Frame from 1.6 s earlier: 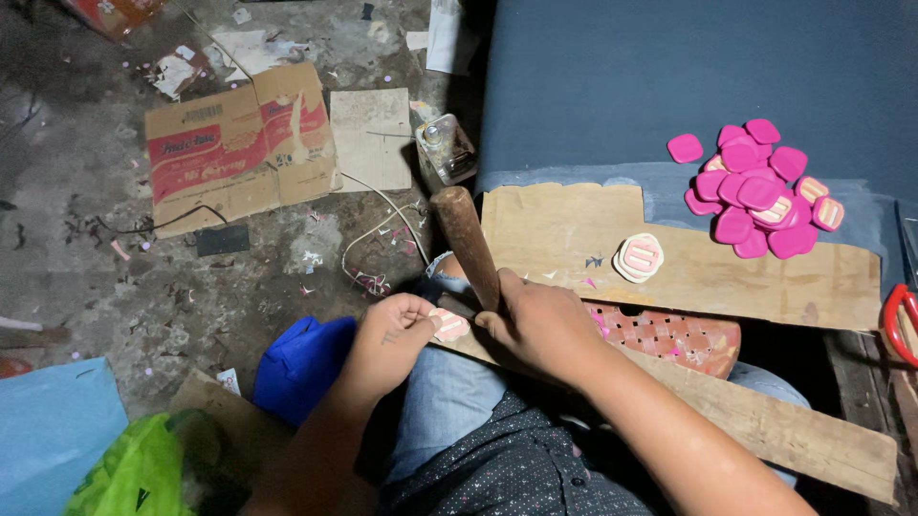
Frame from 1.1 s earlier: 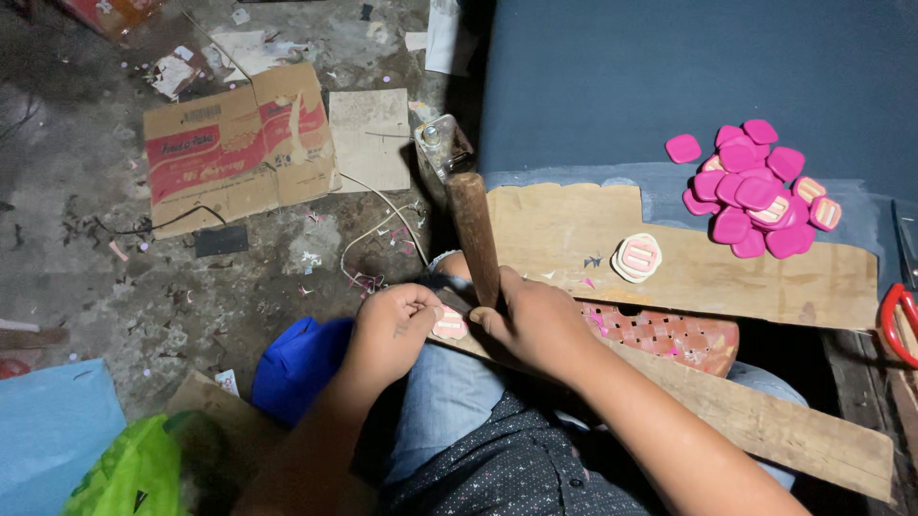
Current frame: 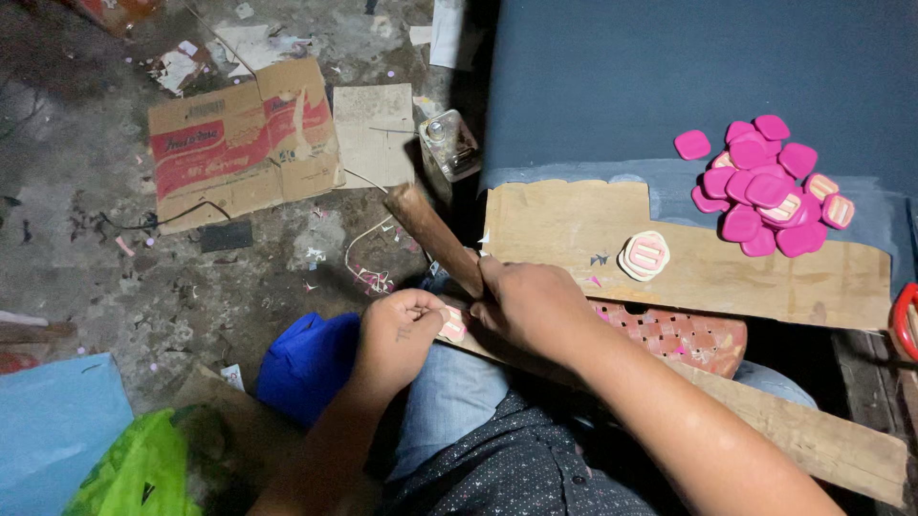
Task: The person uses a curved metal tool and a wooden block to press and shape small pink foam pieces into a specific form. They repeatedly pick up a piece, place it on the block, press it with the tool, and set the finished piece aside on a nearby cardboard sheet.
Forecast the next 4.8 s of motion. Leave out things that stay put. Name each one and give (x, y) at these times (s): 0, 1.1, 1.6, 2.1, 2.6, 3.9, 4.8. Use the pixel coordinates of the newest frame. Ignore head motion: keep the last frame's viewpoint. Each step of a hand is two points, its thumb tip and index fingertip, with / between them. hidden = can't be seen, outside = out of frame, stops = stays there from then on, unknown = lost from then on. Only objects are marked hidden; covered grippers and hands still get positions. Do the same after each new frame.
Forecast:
wooden-handled metal hammer: (445, 249) (468, 246) (473, 250) (483, 254) (484, 242) (478, 238) (473, 263)

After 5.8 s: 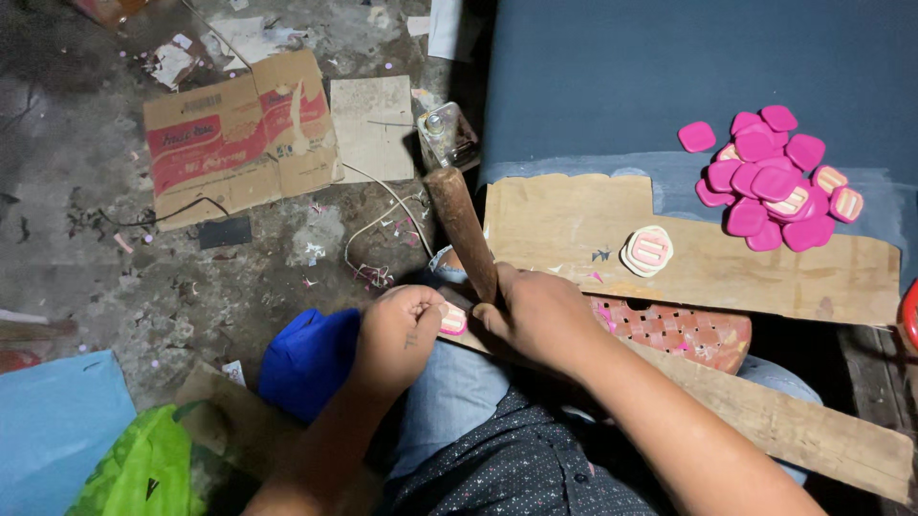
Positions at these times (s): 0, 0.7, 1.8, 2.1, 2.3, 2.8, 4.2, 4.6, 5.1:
wooden-handled metal hammer: (465, 241) (455, 241) (433, 281) (684, 294) (754, 415) (774, 449) (634, 346) (667, 364) (633, 373)
long wooden plank: (697, 393) (697, 393) (697, 393) (697, 393) (697, 393) (677, 388) (706, 392) stops
pink square piece with cream slotted back: (452, 320) (451, 319) (458, 324) (459, 323) (470, 327) (586, 359) (578, 364) (592, 362) (584, 358)
left hand: (437, 305)/(436, 307) (446, 316)/(452, 311) (448, 322)/(438, 318) (453, 327)/(456, 316) (479, 345)/(469, 326) (591, 380)/(585, 368) (589, 398)/(574, 374) (585, 384)/(589, 376) (580, 385)/(576, 384)
right hand: (482, 315)/(500, 292) (473, 308)/(491, 284) (495, 318)/(501, 293) (598, 328)/(602, 298) (691, 358)/(675, 325) (785, 478)/(767, 402) (636, 396)/(641, 359) (653, 410)/(659, 375) (625, 412)/(625, 375)

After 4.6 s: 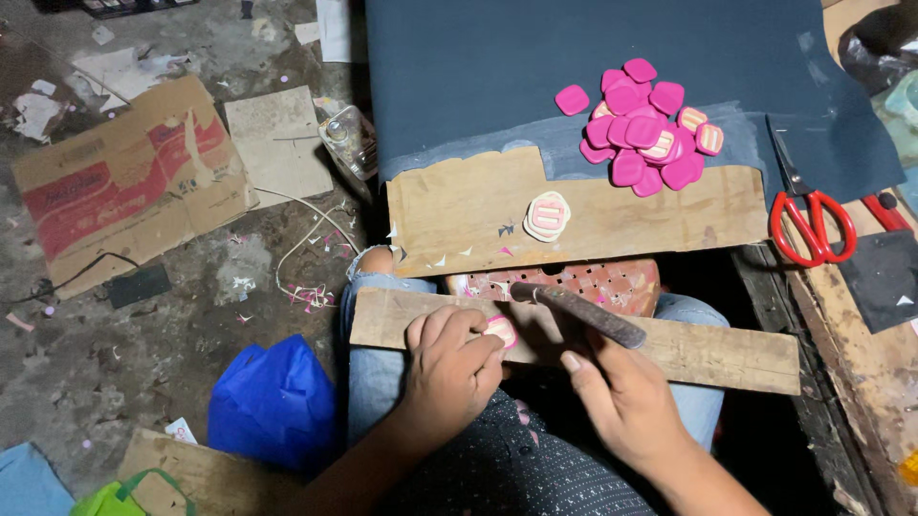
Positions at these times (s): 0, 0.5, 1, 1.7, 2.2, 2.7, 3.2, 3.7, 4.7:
wooden-handled metal hammer: (571, 318) (537, 335) (565, 314) (509, 335) (511, 325) (482, 350) (563, 336) (591, 338) (555, 340)
pink square piece with cream slotted back: (501, 333) (496, 330) (498, 333) (474, 329) (461, 341) (455, 341) (449, 341) (458, 358) (458, 336)
left hand: (498, 355)/(499, 347) (497, 358)/(492, 358) (502, 350)/(496, 339) (471, 365)/(474, 360) (466, 364)/(461, 351) (457, 365)/(453, 360) (448, 345)/(438, 316) (463, 352)/(473, 355) (460, 333)/(462, 323)
right hand: (565, 365)/(567, 330) (536, 373)/(531, 337) (572, 361)/(577, 320) (520, 377)/(517, 339) (528, 370)/(534, 320) (503, 382)/(504, 350) (567, 370)/(564, 326) (581, 364)/(569, 325) (561, 362)/(552, 326)

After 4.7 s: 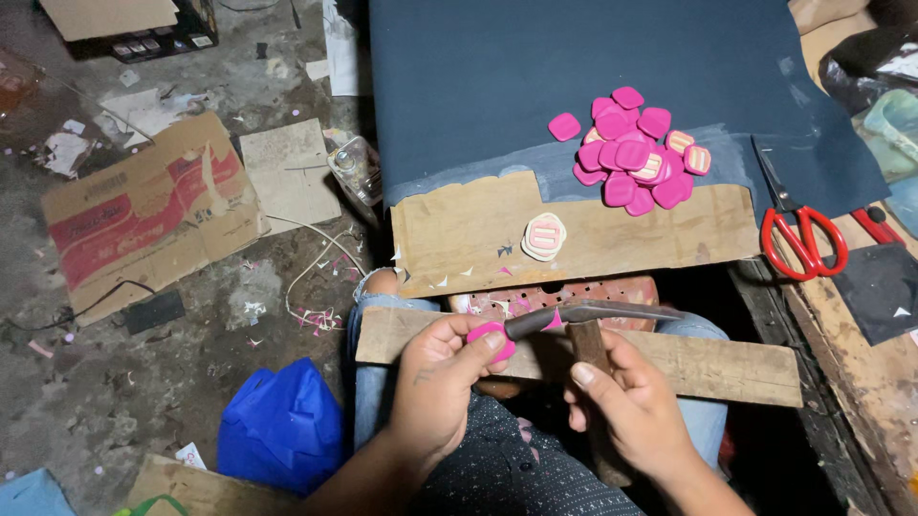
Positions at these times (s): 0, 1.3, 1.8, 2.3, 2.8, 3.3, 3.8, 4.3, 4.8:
wooden-handled metal hammer: (587, 341) (585, 366) (582, 363) (582, 363) (582, 363) (582, 363) (597, 364) (535, 299) (391, 220)
pink square piece with cream slotted back: (491, 341) (512, 345) (601, 268) hidden hidden hidden hidden hidden hidden
cream-edged pink slotted piece: (544, 236) (544, 236) (544, 236) (540, 229) (546, 235) (506, 334) (368, 325) (386, 325) (389, 323)
left hand: (493, 338)/(494, 329) (495, 365)/(499, 356) (573, 484)/(573, 458) outside/(638, 506) (589, 493)/(598, 437) (511, 344)/(513, 314) (374, 324)/(380, 314) (390, 320)/(393, 311) (394, 318)/(392, 312)
right hand: (591, 367)/(580, 334) (585, 396)/(594, 340) (611, 264)/(603, 256) (537, 247)/(554, 213) (538, 248)/(557, 238) (521, 353)/(524, 315) (673, 414)/(656, 359) (532, 341)/(531, 308) (418, 290)/(435, 264)

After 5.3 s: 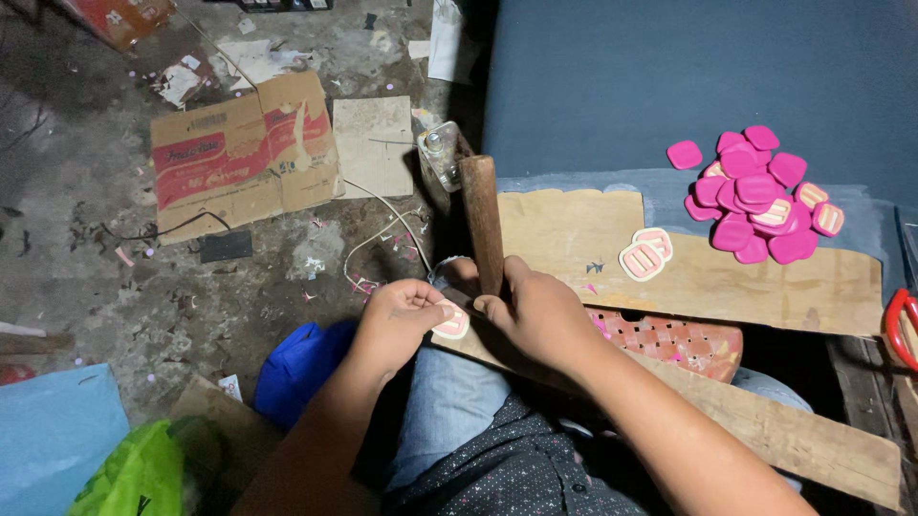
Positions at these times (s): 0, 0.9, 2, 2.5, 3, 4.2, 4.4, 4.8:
wooden-handled metal hammer: (483, 235) (469, 248) (448, 238) (459, 236) (479, 240) (465, 236) (458, 247) (458, 241)

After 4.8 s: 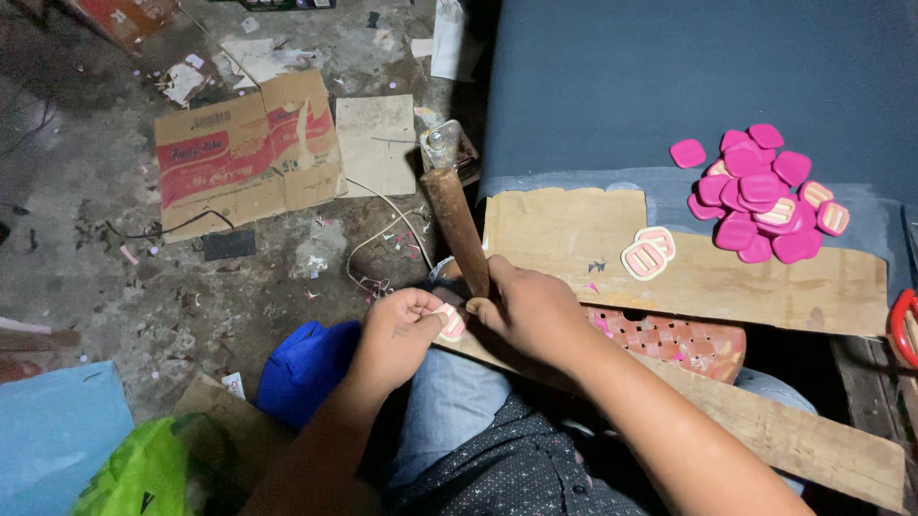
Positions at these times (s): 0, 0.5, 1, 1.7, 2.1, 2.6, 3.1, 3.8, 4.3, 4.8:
wooden-handled metal hammer: (459, 239) (478, 243) (481, 246) (479, 262) (476, 239) (476, 245) (474, 261) (484, 257) (483, 263) (492, 288)
right hand: (474, 306)/(494, 281) (482, 312)/(499, 285) (481, 313)/(496, 285) (484, 323)/(502, 299) (478, 308)/(494, 280) (480, 315)/(499, 289) (486, 323)/(503, 298) (482, 323)/(499, 296) (483, 326)/(502, 301) (486, 347)/(506, 322)

